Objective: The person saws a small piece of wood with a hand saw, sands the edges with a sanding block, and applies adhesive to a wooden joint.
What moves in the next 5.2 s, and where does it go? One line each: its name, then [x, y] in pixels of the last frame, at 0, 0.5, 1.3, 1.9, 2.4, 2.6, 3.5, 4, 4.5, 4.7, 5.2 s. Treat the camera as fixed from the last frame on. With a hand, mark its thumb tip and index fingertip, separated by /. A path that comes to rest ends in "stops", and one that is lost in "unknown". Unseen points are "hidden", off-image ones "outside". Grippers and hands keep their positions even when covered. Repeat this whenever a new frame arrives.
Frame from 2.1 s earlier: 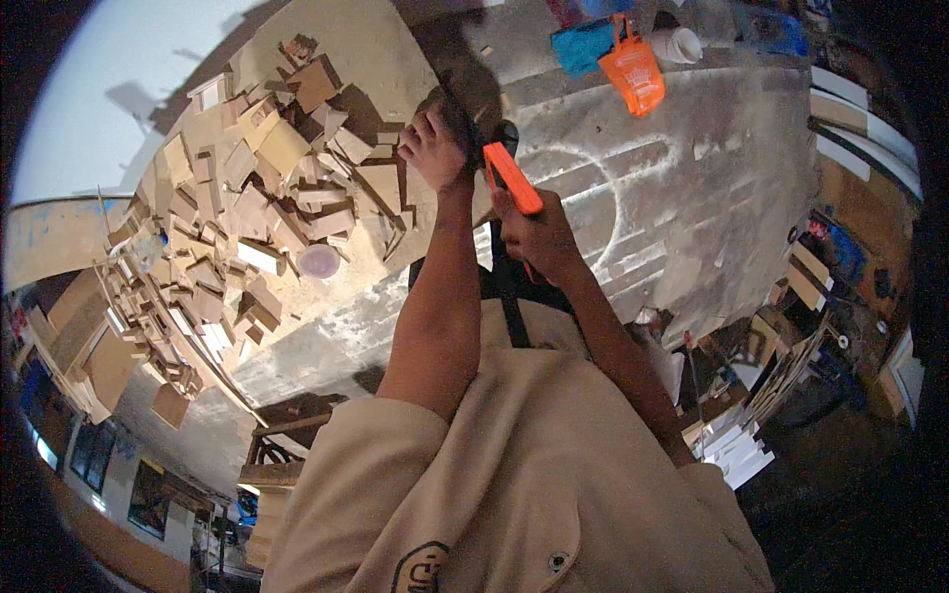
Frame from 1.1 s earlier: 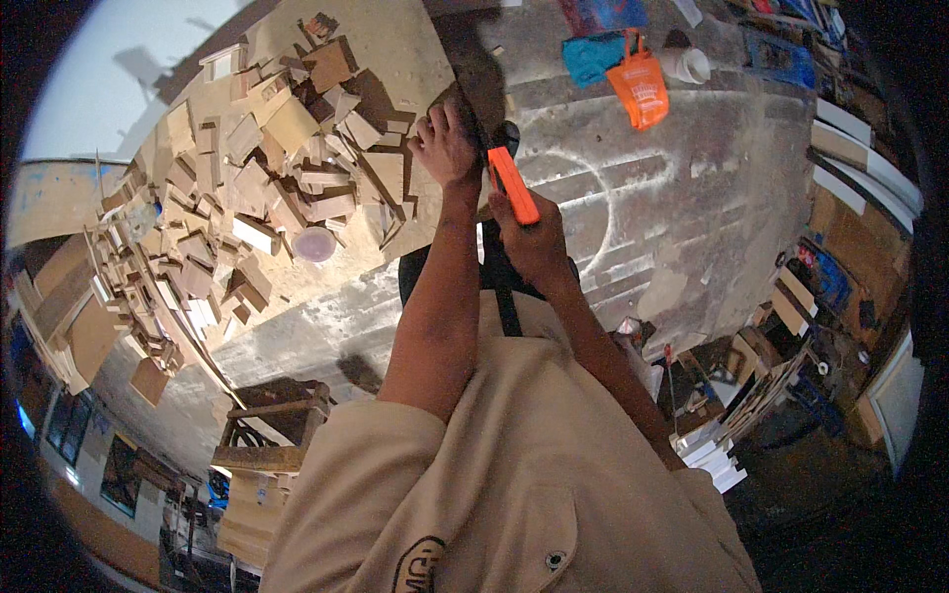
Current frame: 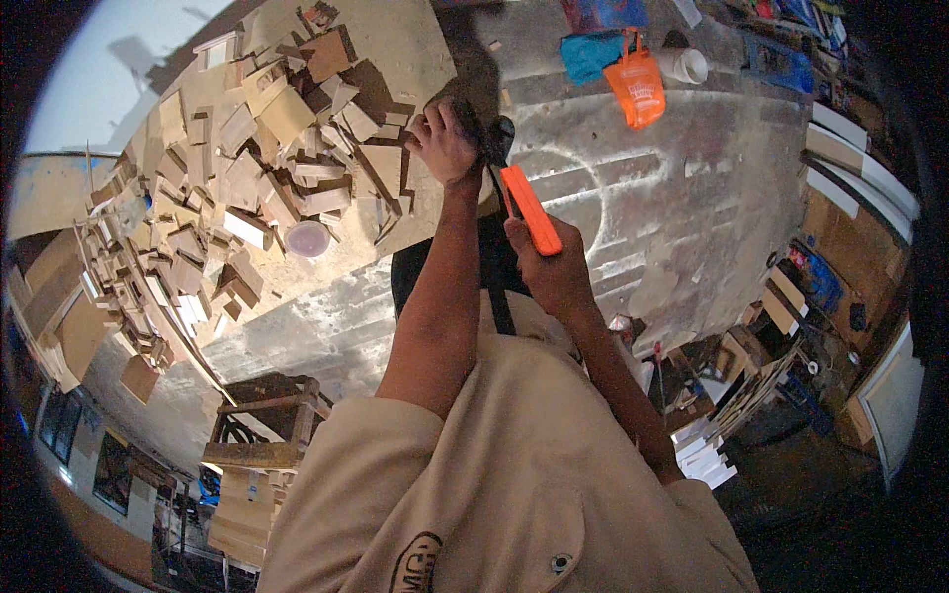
hand saw with orange handle: [507, 172] [524, 180] [540, 189] [525, 196] [510, 183] [514, 184] [514, 194] [514, 182] [509, 172] [506, 173] [520, 204]
right hand: [507, 216]/[522, 242] [534, 221]/[542, 246] [553, 238]/[561, 263] [534, 246]/[538, 265] [514, 236]/[526, 256] [519, 239]/[526, 257] [518, 249]/[528, 272] [513, 233]/[522, 254] [510, 225]/[518, 242] [506, 227]/[514, 244] [524, 254]/[532, 276]

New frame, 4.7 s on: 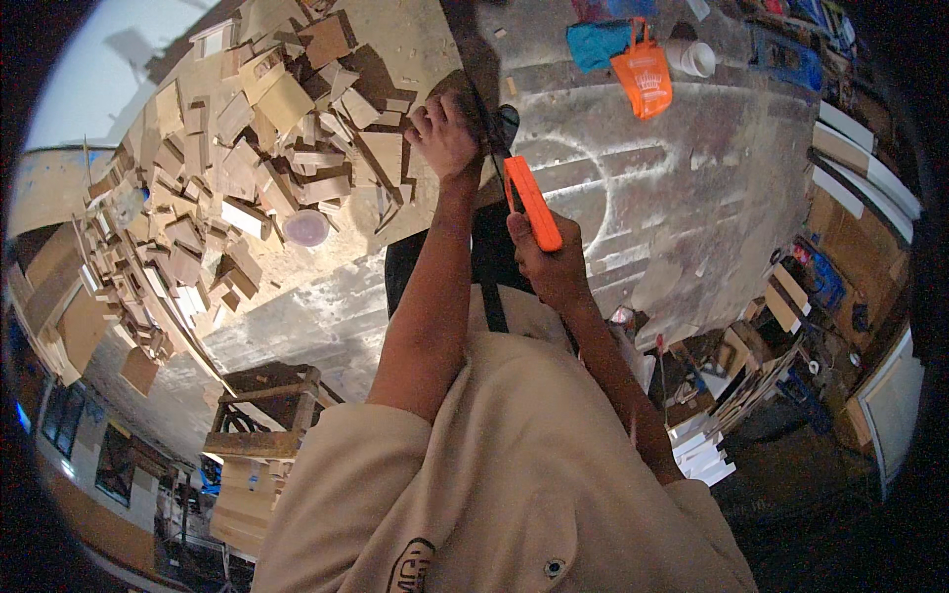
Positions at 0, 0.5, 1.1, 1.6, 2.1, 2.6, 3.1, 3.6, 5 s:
hand saw with orange handle: [510, 162] [525, 194] [521, 191] [506, 161] [515, 166] [527, 201] [519, 183] [508, 163] [542, 236]
left hand: [458, 112]/[445, 96] [458, 115]/[441, 101] [461, 115]/[448, 99] [456, 116]/[444, 101] [459, 116]/[438, 106] [456, 117]/[438, 106] [457, 118]/[436, 107] [446, 120]/[429, 108] [458, 112]/[435, 97]
right hand: [509, 217]/[518, 235] [528, 245]/[535, 268] [524, 252]/[532, 270] [507, 210]/[517, 229] [517, 224]/[523, 253] [531, 252]/[539, 278] [516, 238]/[522, 252] [507, 217]/[514, 231] [545, 286]/[553, 316]

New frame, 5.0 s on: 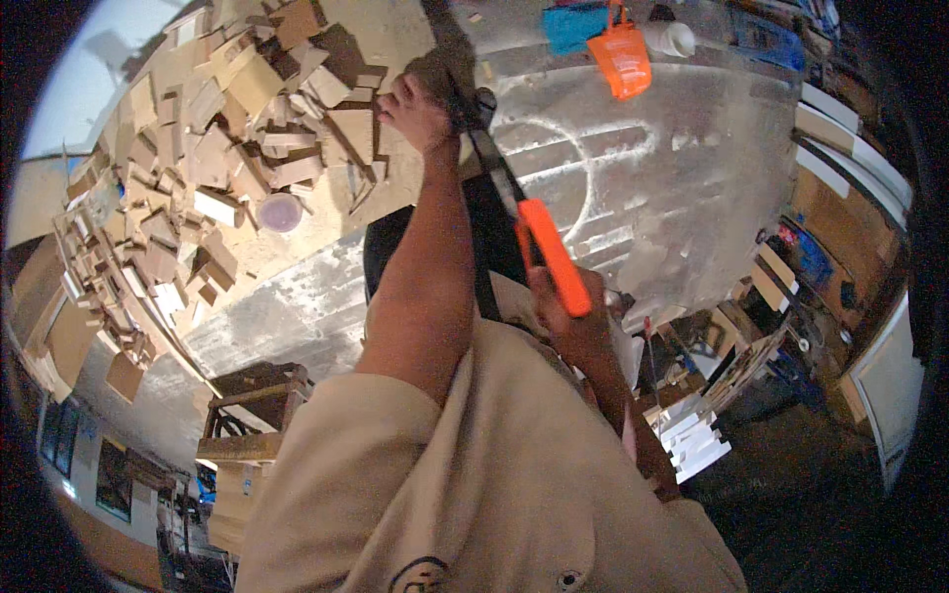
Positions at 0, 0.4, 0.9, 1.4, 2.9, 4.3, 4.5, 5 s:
hand saw with orange handle: [520, 203] [521, 206] [499, 154] [497, 154] [514, 176] [493, 161] stops
right hand: [525, 255]/[535, 288] [520, 249]/[530, 275] [503, 212]/[510, 228] [504, 211]/[514, 234] [520, 231]/[532, 257] [498, 223]/[510, 247] [503, 223]/[513, 248] [511, 223]/[519, 244]

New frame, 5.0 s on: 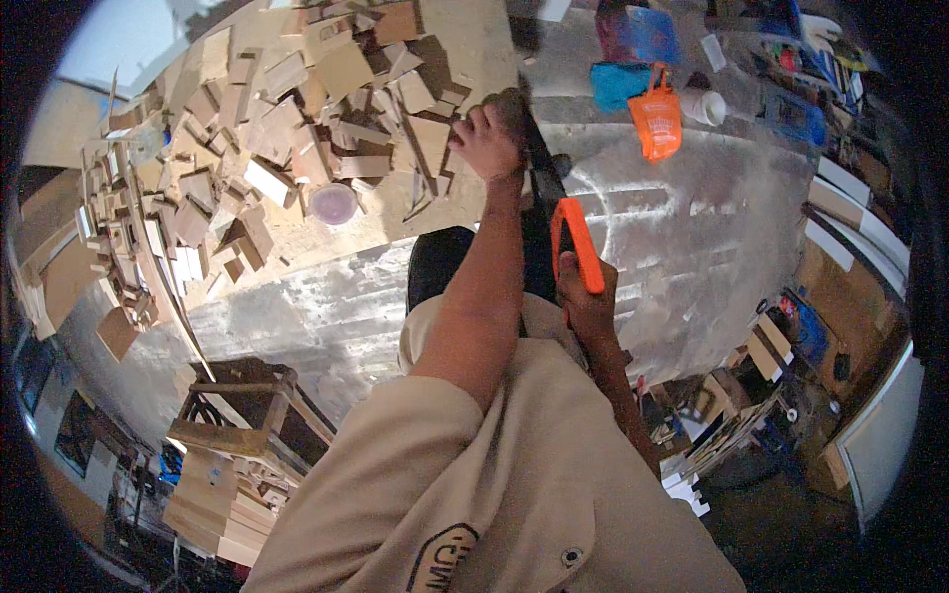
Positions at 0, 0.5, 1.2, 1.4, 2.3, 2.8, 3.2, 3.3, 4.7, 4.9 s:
hand saw with orange handle: [558, 197] [567, 199] [568, 195] [579, 228] [559, 206] [607, 217] [612, 216] [614, 212] [462, 103] [461, 103]
small rectangular wood piece: hidden hidden hidden hidden hidden [498, 151] [499, 159] [498, 159] [377, 287] [410, 298]
left hand: [502, 120]/[487, 109] [496, 121]/[484, 111] [496, 117]/[483, 109] [494, 119]/[480, 108] [498, 120]/[481, 109] [490, 121]/[475, 108] [497, 168]/[493, 140] [500, 170]/[495, 155] [381, 301]/[370, 283] [401, 312]/[395, 297]
right hand: [563, 256]/[565, 276] [564, 264]/[566, 288] [565, 256]/[566, 279] [568, 272]/[570, 295] [550, 247]/[549, 271] [599, 258]/[593, 277] [598, 257]/[591, 278] [593, 264]/[594, 276] [454, 233]/[449, 210] [426, 297]/[412, 286]

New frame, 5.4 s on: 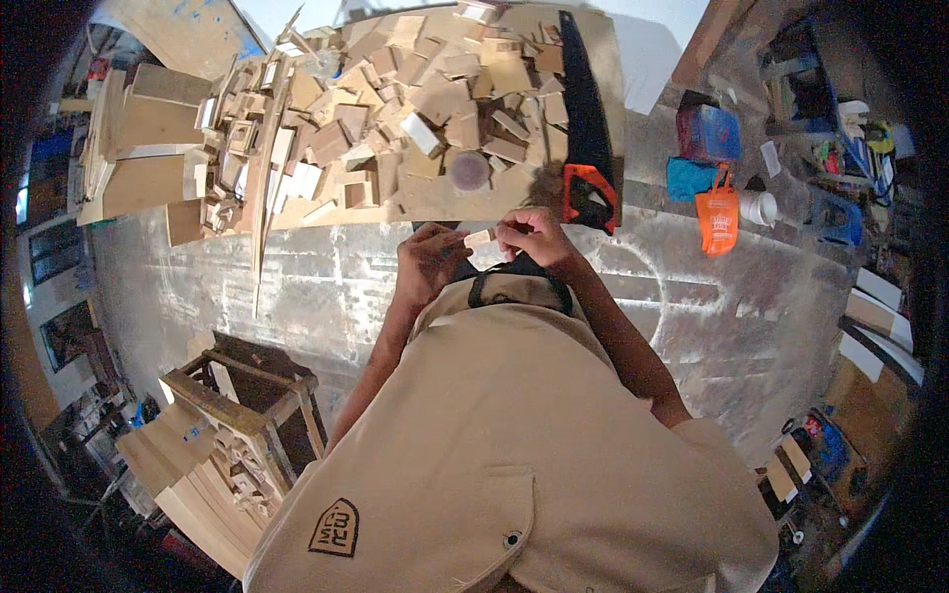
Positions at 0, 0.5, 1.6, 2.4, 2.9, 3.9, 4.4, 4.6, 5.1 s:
small rectangular wood piece: [479, 239] [377, 214] [372, 204] [375, 203] [388, 204] [379, 205] stops
left hand: [460, 252]/[463, 237] [359, 220]/[358, 211] [359, 214]/[352, 207] [361, 211]/[354, 204] [353, 223]/[345, 211] [360, 211]/[359, 205] stops
right hand: [498, 232]/[500, 241] [390, 214]/[393, 209] [394, 212]/[395, 204] [399, 213]/[400, 206] [403, 211]/[408, 205] [398, 208]/[406, 206] [396, 208]/[407, 207] [395, 208]/[404, 205] [387, 209]/[397, 205]

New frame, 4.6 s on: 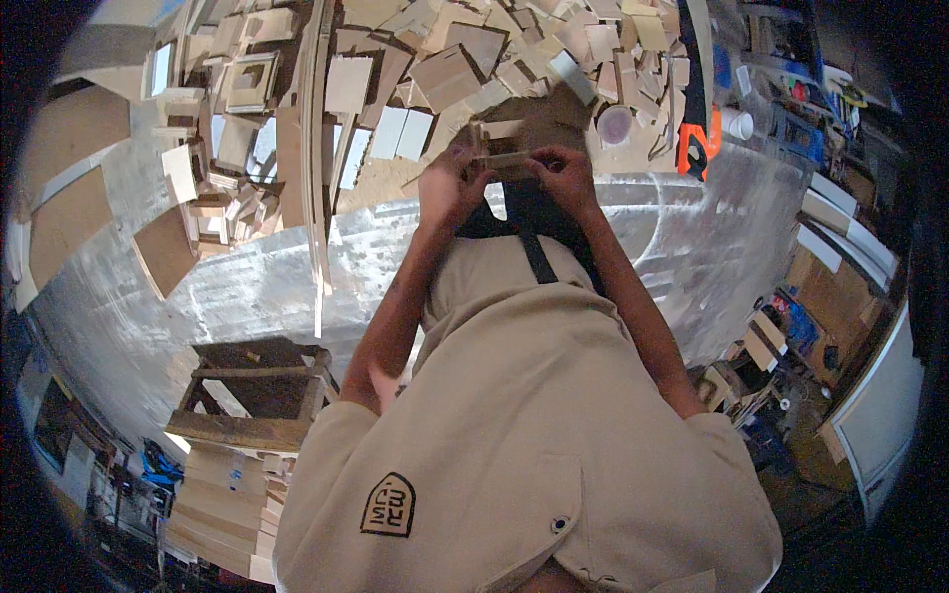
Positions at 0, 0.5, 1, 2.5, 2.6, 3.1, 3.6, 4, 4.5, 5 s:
small rectangular wood piece: [507, 160] [502, 162] [513, 161] [378, 178] [372, 175] [383, 187] [392, 206] [456, 200] [678, 193] [730, 206]
round purple sanding disc: [614, 126] [614, 126] [614, 126] [614, 126] [614, 126] [614, 126] [614, 126] [619, 124] [674, 155] [799, 227]
left hand: [489, 169]/[481, 162] [481, 171]/[479, 161] [488, 174]/[491, 157] [374, 193]/[383, 159] [365, 188]/[386, 148] [384, 219]/[391, 150] [398, 231]/[385, 168] [464, 230]/[446, 167] [678, 229]/[675, 168] [704, 216]/[743, 195]
right hand: [528, 162]/[532, 157] [522, 165]/[526, 158] [519, 162]/[524, 156] outside outside outside [601, 1]/outside [607, 128]/[628, 119] [644, 154]/[642, 133] [787, 209]/[762, 170]

